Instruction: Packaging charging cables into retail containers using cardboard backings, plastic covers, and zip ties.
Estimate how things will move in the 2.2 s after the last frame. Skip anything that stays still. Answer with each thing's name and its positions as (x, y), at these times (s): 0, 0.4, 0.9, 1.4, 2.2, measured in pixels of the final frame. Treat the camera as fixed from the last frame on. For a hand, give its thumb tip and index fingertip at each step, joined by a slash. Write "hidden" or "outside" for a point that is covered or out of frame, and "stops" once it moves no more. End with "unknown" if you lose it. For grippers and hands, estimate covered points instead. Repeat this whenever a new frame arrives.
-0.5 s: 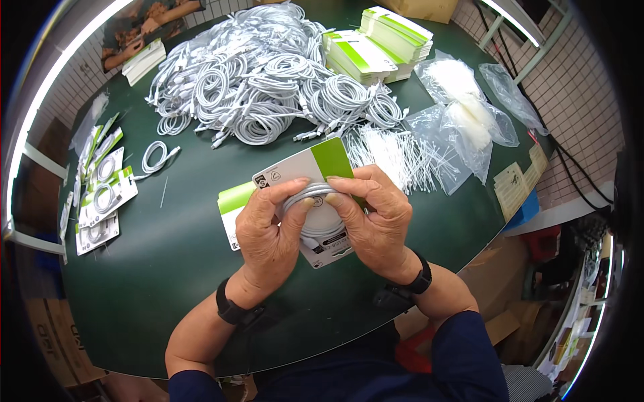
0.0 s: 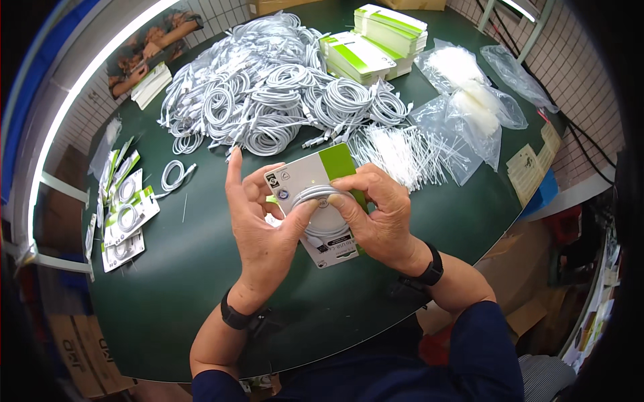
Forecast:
green and white cardboard backing card: (318, 204) (316, 208) (215, 150) (219, 163) (261, 177)
coiled white charging cable: (322, 212) (318, 217) (215, 163) (234, 165) hidden
left hand: (306, 190)/(282, 164) (299, 201)/(301, 183) (184, 179)/(184, 157) (210, 187)/(200, 162) (253, 194)/(252, 176)
right hand: (331, 197)/(336, 185) (326, 202)/(331, 191) (364, 162)/(365, 150) (375, 169)/(379, 158) (389, 157)/(390, 156)

